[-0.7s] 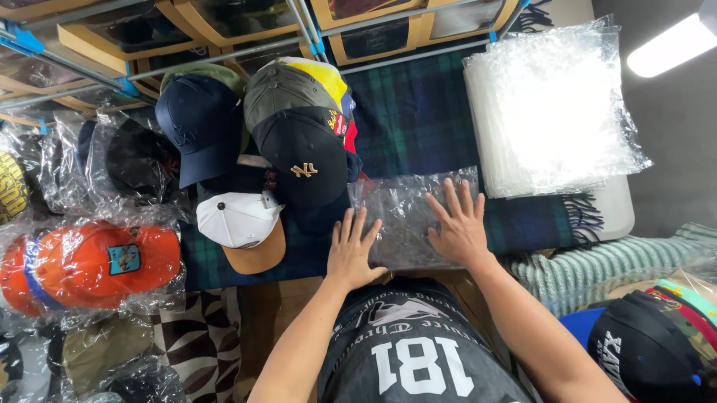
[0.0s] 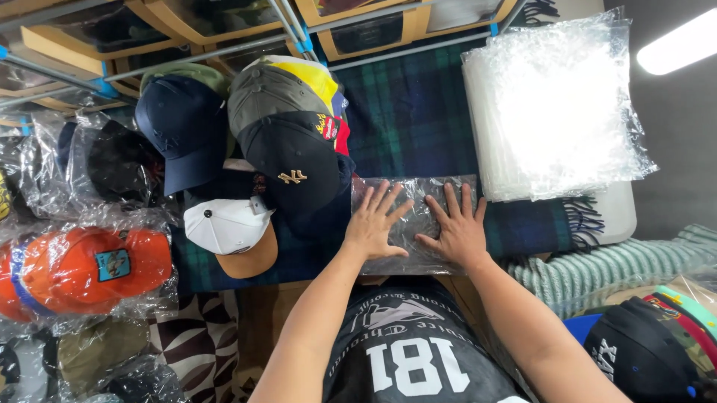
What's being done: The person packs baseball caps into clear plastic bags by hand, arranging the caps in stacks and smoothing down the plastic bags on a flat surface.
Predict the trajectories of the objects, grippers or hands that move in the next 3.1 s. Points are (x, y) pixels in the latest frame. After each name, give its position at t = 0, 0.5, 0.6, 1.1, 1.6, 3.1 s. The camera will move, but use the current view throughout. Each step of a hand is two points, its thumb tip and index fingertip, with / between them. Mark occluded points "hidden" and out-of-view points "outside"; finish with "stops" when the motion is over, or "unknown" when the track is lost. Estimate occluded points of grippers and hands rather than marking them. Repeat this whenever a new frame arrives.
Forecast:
clear plastic bag: (414, 225) (414, 225) (414, 225) (412, 226) (405, 231) (546, 106)
left hand: (405, 258)/(413, 199) (403, 259)/(403, 197) (403, 258)/(403, 198) (382, 242)/(368, 214) (353, 252)/(347, 258) (528, 152)/(537, 82)
right hand: (417, 239)/(428, 196) (416, 240)/(430, 198) (416, 240)/(429, 198) (454, 228)/(474, 208) (448, 248)/(453, 240) (524, 117)/(550, 81)

